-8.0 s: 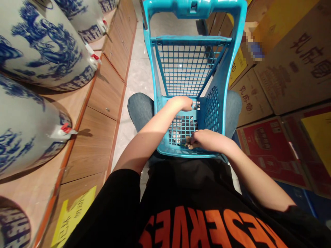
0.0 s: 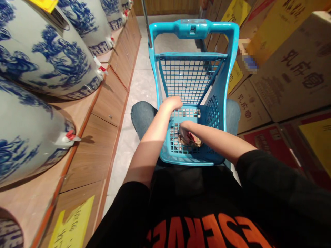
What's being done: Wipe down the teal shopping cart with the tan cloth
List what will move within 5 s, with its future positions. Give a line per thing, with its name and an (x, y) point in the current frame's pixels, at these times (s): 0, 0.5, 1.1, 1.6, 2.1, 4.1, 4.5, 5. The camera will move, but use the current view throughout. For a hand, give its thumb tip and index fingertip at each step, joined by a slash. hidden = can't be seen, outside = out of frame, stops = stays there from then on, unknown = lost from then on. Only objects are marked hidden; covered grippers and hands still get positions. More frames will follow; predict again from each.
tan cloth: (190, 140) (188, 140) (189, 141) (190, 139) (197, 147) (199, 131) (200, 139) (200, 142)
left hand: (181, 107)/(179, 108) (178, 111)/(178, 109) (183, 139)/(195, 142) (189, 133)/(191, 136) (192, 156)/(198, 149) (195, 137)/(195, 140) (195, 141)/(196, 144) (196, 147)/(197, 149)
right hand: (181, 141)/(181, 139) (188, 131)/(182, 132) (202, 88)/(195, 85) (198, 94)/(193, 95) (198, 94)/(193, 96) (199, 95)/(196, 98) stops

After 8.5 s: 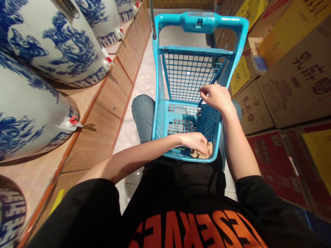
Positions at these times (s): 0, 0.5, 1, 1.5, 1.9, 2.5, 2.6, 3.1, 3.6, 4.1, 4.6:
tan cloth: (203, 151) (202, 152) (206, 150) (206, 147) (209, 144) (208, 147) (210, 133) (209, 136) (208, 140) (206, 140) (207, 136)
left hand: (208, 157)/(202, 153) (201, 157)/(202, 154) (203, 154)/(203, 151) (206, 151)/(205, 149) (206, 142)/(205, 139) (203, 145)/(206, 146) (205, 136)/(206, 135) (205, 135)/(207, 136) (203, 137)/(208, 139) (203, 139)/(213, 141) (206, 137)/(210, 136)

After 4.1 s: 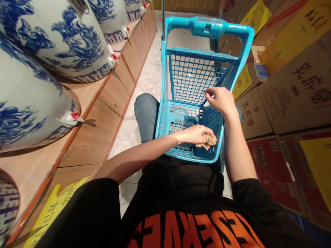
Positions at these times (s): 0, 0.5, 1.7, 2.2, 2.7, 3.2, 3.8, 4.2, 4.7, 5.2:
tan cloth: (208, 141) (208, 137) (203, 143) (199, 147) (194, 145) (194, 148) (197, 146) (194, 148) (196, 143) (196, 146)
left hand: (205, 141)/(214, 143) (207, 139)/(212, 138) (201, 147)/(205, 147) (198, 149)/(200, 150) (193, 144)/(193, 144) (197, 153)/(196, 151) (201, 147)/(200, 149) (197, 148)/(196, 150) (197, 141)/(198, 143) (200, 142)/(198, 145)

